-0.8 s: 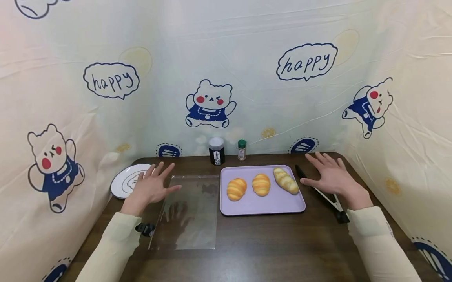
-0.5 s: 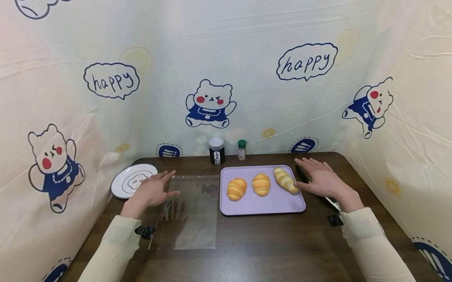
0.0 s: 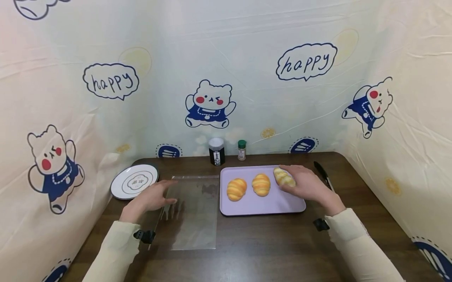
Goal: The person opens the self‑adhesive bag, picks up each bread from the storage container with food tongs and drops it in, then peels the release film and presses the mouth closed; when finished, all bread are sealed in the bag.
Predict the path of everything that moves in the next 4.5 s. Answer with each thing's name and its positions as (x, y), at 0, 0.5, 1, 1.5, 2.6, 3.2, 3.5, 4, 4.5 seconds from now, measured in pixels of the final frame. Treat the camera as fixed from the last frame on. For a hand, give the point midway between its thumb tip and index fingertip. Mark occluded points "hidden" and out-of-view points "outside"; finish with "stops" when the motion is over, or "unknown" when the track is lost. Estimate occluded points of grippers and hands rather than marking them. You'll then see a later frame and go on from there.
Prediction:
left hand: (170, 191) (170, 196) (169, 198) (170, 200) (171, 204) (171, 206) (171, 208) (168, 201) (170, 196)
right hand: (274, 177) (256, 186) (234, 195) (219, 203) (206, 213) (207, 215) (207, 215) (210, 208) (224, 190)

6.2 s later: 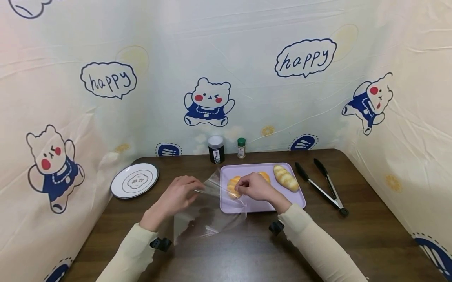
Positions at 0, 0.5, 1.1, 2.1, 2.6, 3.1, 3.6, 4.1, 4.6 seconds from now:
clear self-adhesive plastic bag: (208, 210) (208, 212) (204, 208) (200, 205) stops
left hand: (194, 194) (206, 191) (220, 190) (209, 192) (204, 191) (211, 190) stops
right hand: (230, 191) (227, 189) (224, 190) (229, 188) (230, 188) (230, 190) (231, 189) (246, 182) (272, 176)

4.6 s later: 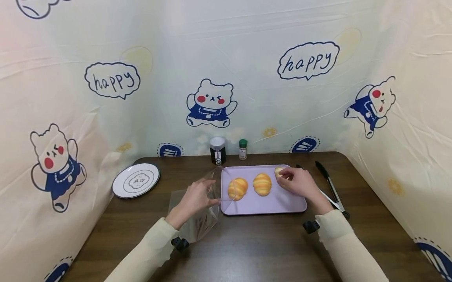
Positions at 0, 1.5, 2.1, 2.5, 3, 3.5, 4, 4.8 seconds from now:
black-tipped metal food tongs: (326, 190) (323, 188) (326, 186) (328, 180) (310, 177) (289, 183) (275, 188) (268, 193)
right hand: (273, 177) (323, 198) (324, 190) (325, 185) (308, 180) (287, 184) (271, 189) (264, 196)

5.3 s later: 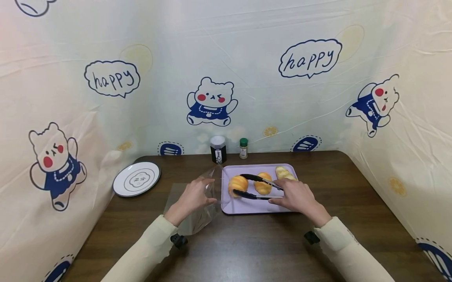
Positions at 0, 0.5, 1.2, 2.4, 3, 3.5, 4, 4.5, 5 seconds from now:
black-tipped metal food tongs: (270, 191) (273, 184) (264, 184) (260, 195) (260, 194) (262, 195) (259, 195) stops
orange striped croissant-shaped bread: (238, 186) (238, 175) (225, 176) (220, 199) (218, 197) (224, 197) (223, 195) (221, 193) (224, 196)
right hand: (266, 193) (271, 185) (262, 187) (257, 196) stops

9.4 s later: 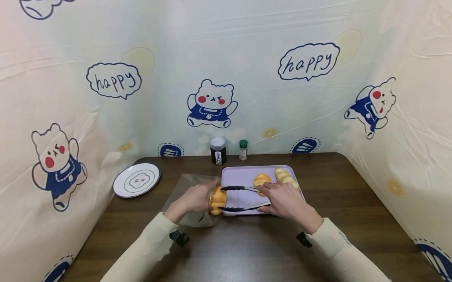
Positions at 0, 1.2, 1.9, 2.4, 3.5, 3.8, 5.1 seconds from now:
black-tipped metal food tongs: (255, 198) (251, 201) (251, 198) (251, 198) (246, 200) stops
orange striped croissant-shaped bread: (217, 201) (213, 204) (214, 199) (217, 199) (212, 202) (213, 204) (209, 205)
left hand: (209, 194) (214, 193) (212, 192) (220, 194) (221, 191) stops
right hand: (251, 200) (248, 202) (247, 198) (245, 199) (243, 202) (245, 204) (240, 203)

